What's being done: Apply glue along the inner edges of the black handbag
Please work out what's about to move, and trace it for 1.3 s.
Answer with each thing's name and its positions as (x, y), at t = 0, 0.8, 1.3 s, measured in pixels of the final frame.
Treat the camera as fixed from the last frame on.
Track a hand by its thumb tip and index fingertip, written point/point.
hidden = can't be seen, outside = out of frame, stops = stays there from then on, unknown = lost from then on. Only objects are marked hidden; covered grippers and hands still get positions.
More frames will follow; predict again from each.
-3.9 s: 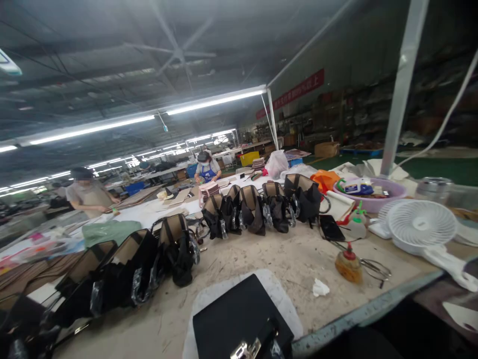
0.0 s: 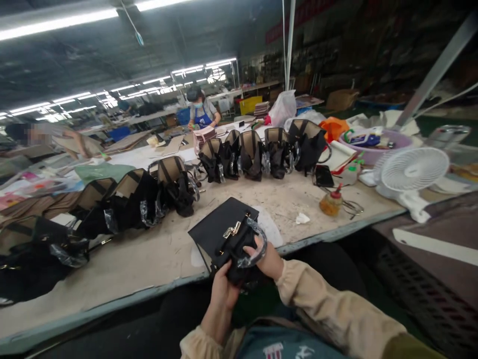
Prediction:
left hand: (234, 262)/(234, 256) (241, 257)/(243, 252) (235, 257)/(239, 250)
right hand: (245, 247)/(245, 239) (244, 286)/(239, 282) (251, 269)/(253, 242)

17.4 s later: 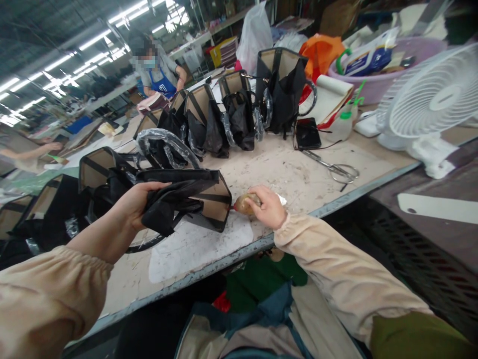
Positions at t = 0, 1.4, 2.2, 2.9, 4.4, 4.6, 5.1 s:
black handbag: (188, 200) (195, 193) (197, 194) (202, 194) stops
amber glue bottle with red nozzle: (247, 204) (247, 200) (245, 201) (244, 196) (245, 195) (243, 199) (246, 191)
left hand: (170, 187)/(177, 187) (181, 175)/(189, 171) (182, 175)/(190, 171) (184, 172)/(192, 166) stops
right hand: (247, 200)/(247, 196) (250, 202)/(247, 198) (254, 204)/(245, 201) (256, 202)/(244, 200) (257, 201)/(245, 198) (257, 204)/(244, 201) (261, 198)/(247, 193)

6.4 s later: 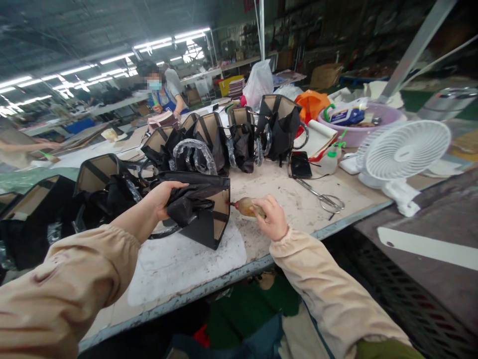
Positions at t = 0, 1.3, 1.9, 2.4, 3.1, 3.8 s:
amber glue bottle with red nozzle: (247, 207) (258, 193) stops
left hand: (189, 188)/(195, 185) (188, 189)/(194, 184) (181, 191)/(186, 187) unknown
right hand: (254, 209)/(251, 204) (265, 192)/(265, 189) (268, 188)/(266, 186) stops

